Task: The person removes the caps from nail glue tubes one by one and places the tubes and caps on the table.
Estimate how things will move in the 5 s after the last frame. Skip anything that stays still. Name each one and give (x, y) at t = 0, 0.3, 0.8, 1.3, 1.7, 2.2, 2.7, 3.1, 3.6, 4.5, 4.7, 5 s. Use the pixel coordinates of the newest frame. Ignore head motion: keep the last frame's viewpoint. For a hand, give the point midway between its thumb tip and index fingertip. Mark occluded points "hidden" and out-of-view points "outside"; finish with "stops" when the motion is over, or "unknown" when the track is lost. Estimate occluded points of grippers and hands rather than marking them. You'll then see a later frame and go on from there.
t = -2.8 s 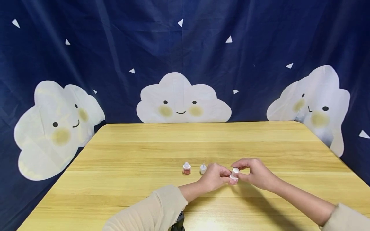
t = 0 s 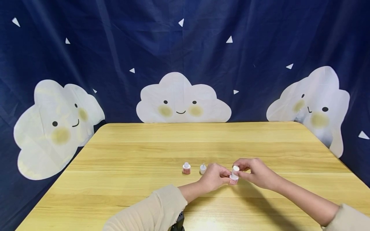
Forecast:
white nail glue brush cap: (235, 170) (236, 169) (237, 168) (239, 168) (242, 168) (246, 170) (248, 171) (251, 171) (252, 174) (247, 178) stops
right hand: (234, 173) (234, 173) (236, 172) (238, 172) (238, 171) (242, 174) (245, 174) (247, 175) (247, 176) (245, 181) stops

